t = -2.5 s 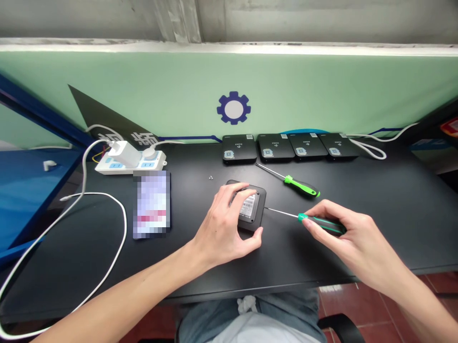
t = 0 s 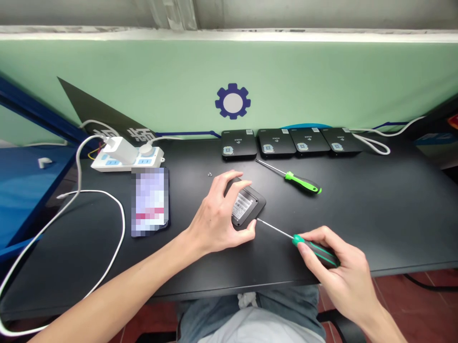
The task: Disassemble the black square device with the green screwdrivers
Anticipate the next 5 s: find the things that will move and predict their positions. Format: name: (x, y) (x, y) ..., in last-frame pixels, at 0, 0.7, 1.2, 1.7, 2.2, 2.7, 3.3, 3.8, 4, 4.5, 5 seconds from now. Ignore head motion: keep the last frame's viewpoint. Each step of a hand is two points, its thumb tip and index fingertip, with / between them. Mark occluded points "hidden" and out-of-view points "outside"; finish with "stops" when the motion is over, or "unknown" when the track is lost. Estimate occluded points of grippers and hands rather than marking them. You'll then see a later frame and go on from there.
teal and black screwdriver: (298, 241) (308, 226) (303, 223) (300, 213) (284, 204) (295, 222) (294, 229) (312, 223) (309, 222) (303, 223) (301, 219)
right hand: (299, 242)/(300, 248) (307, 229)/(309, 234) (303, 227)/(306, 232) (296, 214)/(303, 220) (279, 207)/(302, 209) (293, 226)/(298, 230) (295, 231)/(294, 236) (310, 224)/(313, 231) (308, 223)/(310, 231) (301, 227)/(302, 231) (295, 223)/(307, 229)

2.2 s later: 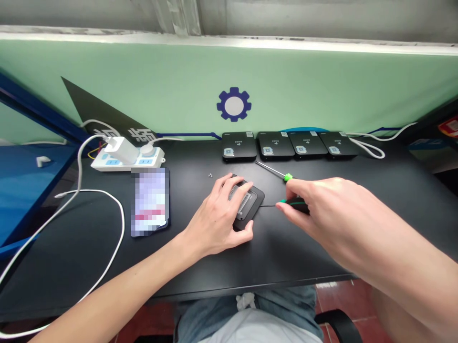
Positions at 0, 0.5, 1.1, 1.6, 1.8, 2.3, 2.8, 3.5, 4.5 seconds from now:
teal and black screwdriver: (285, 204) (295, 222) (294, 229) (310, 223) (307, 222) (301, 223) (299, 219) (291, 206) (293, 229)
left hand: (247, 220)/(256, 186) (245, 220)/(253, 184) (245, 226)/(259, 188) (247, 226)/(259, 184) (256, 225)/(252, 181) (253, 223)/(253, 182) (252, 223)/(254, 183) (252, 223)/(253, 186) (247, 216)/(250, 182)
right hand: (279, 207)/(301, 210) (292, 226)/(297, 230) (294, 231)/(293, 236) (309, 224)/(311, 232) (307, 223)/(308, 231) (300, 227)/(301, 232) (295, 223)/(306, 229) (284, 206)/(302, 213) (291, 230)/(290, 237)

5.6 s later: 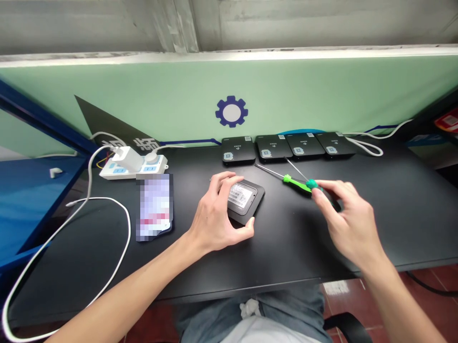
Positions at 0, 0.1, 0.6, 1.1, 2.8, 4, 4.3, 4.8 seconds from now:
black square device cover: (242, 199) (243, 199) (242, 199) (213, 173) (251, 254) (255, 229) (259, 231) (241, 236)
black device body with green circuit board: (243, 203) (244, 203) (243, 201) (243, 202) (241, 181) (249, 179) stops
teal and black screwdriver: (313, 185) (302, 169) (293, 174) (296, 171) stops
lime green and black screwdriver: (288, 179) (288, 179) (288, 179) (288, 179) (288, 179) (288, 179) (288, 178) (301, 182)
left hand: (249, 218)/(245, 181) (249, 218)/(245, 181) (248, 218)/(243, 179) (187, 165)/(218, 148) (250, 221)/(244, 225) (252, 208)/(255, 226) (259, 211)/(267, 210) (248, 249)/(227, 209)
right hand: (313, 192)/(309, 186) (304, 176)/(300, 173) (296, 169)/(296, 168) (246, 223)/(249, 216) (235, 168)/(217, 163) (300, 175)/(295, 174) (287, 182)/(292, 175) (301, 185)/(309, 187)

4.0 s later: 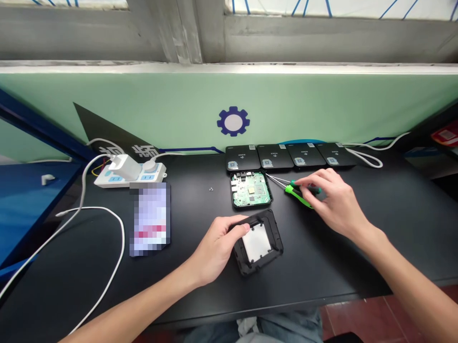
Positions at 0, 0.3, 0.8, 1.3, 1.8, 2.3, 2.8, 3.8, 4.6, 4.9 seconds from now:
black square device cover: (256, 243) (261, 245) (242, 249) (250, 241) (251, 241) (254, 237) stops
lime green and black screwdriver: (289, 190) (290, 189) (303, 194) (314, 188) (310, 186) (307, 179) (292, 188) (273, 201) (277, 201) (277, 201)
left hand: (254, 223)/(257, 243) (261, 227)/(270, 224) (249, 268)/(228, 222) (254, 265)/(237, 228) (257, 261)/(239, 229) (262, 257)/(240, 229) (260, 256)/(241, 230) (259, 256)/(242, 233) (226, 167)/(231, 160) (230, 172)/(233, 163)
right hand: (303, 187)/(298, 186) (288, 193)/(294, 186) (303, 196)/(312, 199) (315, 195)/(315, 193) (301, 195)/(303, 184) (297, 187)/(299, 176) (278, 194)/(278, 186) (262, 212)/(261, 201) (265, 208)/(265, 198) (264, 207)/(264, 198)

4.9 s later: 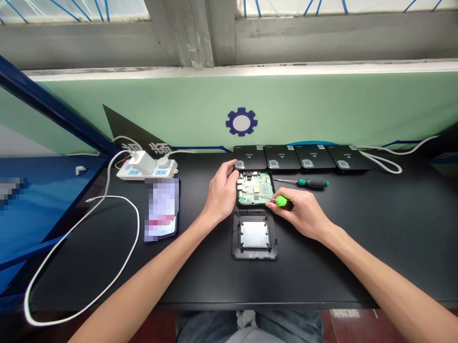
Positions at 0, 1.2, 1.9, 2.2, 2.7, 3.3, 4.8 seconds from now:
lime green and black screwdriver: (281, 201) (300, 186) (307, 170) (308, 170) (314, 179) (309, 191) (305, 198)
left hand: (236, 171)/(239, 162) (260, 235)/(269, 217) (258, 247)/(265, 228) (258, 248)/(265, 227) (256, 243)/(262, 226) (258, 243)/(263, 225) (259, 241)/(267, 220)
right hand: (268, 206)/(268, 197) (298, 185)/(292, 174) (317, 179)/(318, 173) (325, 173)/(321, 172) (331, 167)/(317, 172) (326, 169)/(312, 182) (317, 181)/(311, 188)

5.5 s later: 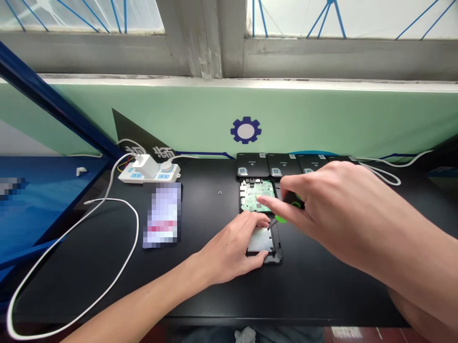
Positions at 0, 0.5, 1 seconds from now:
lime green and black screwdriver: (282, 216) (289, 209) (283, 214)
right hand: (264, 205)/(299, 209) (277, 214)/(286, 209) (279, 215)/(286, 208)

